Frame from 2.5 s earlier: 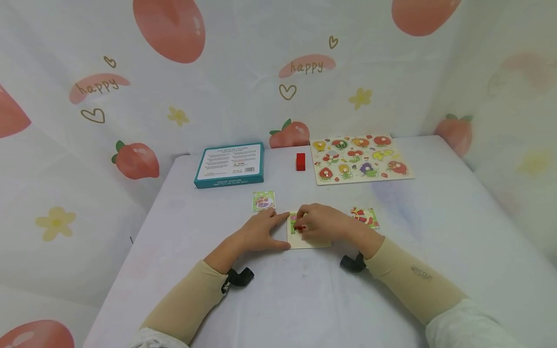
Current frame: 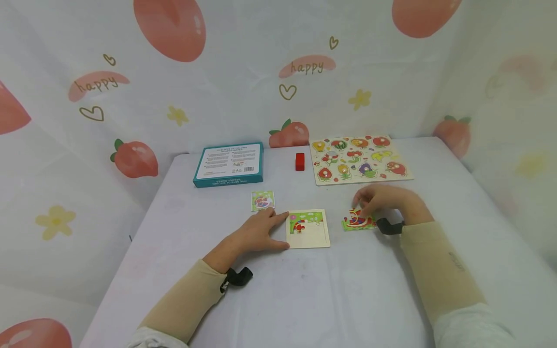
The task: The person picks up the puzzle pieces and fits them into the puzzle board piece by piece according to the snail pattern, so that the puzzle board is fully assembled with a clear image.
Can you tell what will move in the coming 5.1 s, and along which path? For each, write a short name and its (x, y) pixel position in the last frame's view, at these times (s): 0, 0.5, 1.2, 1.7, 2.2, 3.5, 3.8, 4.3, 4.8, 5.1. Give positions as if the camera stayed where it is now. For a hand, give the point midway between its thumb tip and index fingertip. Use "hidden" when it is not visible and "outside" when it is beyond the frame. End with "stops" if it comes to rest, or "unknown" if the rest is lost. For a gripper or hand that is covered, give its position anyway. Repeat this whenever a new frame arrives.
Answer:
red snail shell center puzzle piece: (357, 214) (356, 213) (356, 212) (359, 203) (358, 189) (313, 198) (309, 203) (307, 215) (306, 225) (306, 226)
right hand: (357, 213) (356, 216) (356, 213) (358, 200) (355, 185) (313, 196) (307, 202) (306, 215) (307, 226) (307, 228)

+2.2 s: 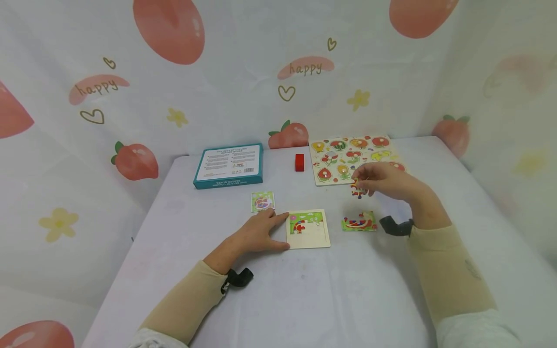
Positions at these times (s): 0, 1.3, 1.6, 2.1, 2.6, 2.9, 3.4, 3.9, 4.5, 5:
red snail shell center puzzle piece: (358, 189) (313, 198) (308, 203) (307, 215) (306, 225) stops
right hand: (355, 185) (312, 196) (307, 203) (306, 215) (307, 226) (307, 228) (305, 230) (306, 230) (306, 223) (315, 208)

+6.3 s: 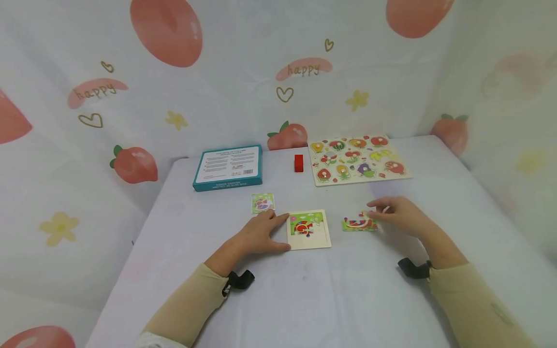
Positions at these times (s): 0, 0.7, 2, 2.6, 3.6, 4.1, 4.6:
pale green and white puzzle piece: (368, 215) (368, 214) (371, 199) (378, 169) (322, 204) (318, 220) (319, 225)
right hand: (366, 213) (370, 218) (376, 204) (383, 174) (327, 206) (319, 220) (321, 227)

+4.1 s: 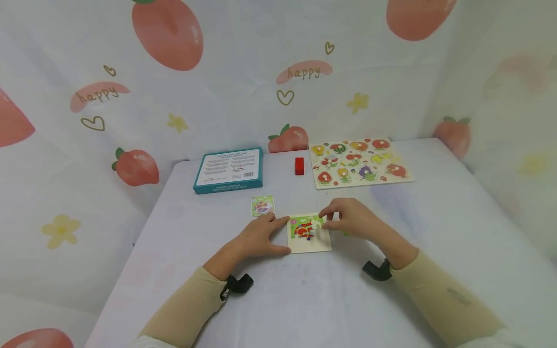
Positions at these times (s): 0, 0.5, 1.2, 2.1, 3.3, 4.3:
mostly green corner puzzle piece: (347, 229) (347, 229) (347, 229) (347, 229) (347, 226) (346, 200)
right hand: (319, 224) (321, 230) (318, 237) (336, 231) (348, 229) (345, 204)

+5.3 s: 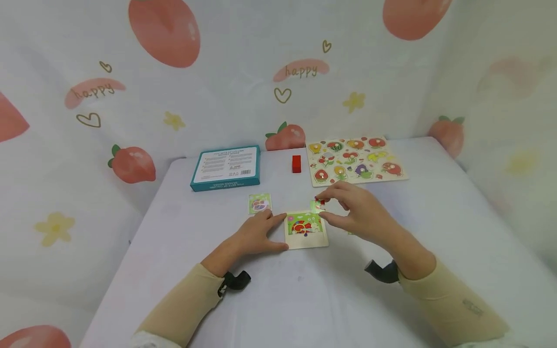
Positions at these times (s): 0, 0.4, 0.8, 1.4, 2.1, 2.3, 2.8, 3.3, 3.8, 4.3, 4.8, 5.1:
mostly green corner puzzle piece: (317, 206) (302, 218) (294, 233) (294, 240) stops
right hand: (315, 211) (300, 224) (292, 237) (293, 246) (294, 243) (294, 243) (293, 247) (296, 241) (315, 221) (338, 213) (356, 233) (356, 233)

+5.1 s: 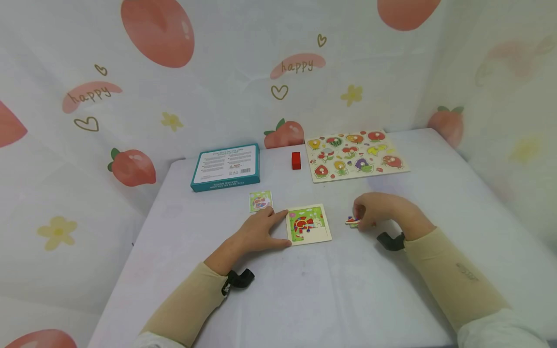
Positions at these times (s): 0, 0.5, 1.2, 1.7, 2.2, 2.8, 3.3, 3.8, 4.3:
red and purple striped puzzle piece: (353, 221) (351, 206) (338, 193) (314, 218) (308, 228) (307, 233) stops
right hand: (358, 227) (355, 210) (341, 199) (316, 220) (309, 233) (309, 241) (312, 232) (330, 212) (351, 211)

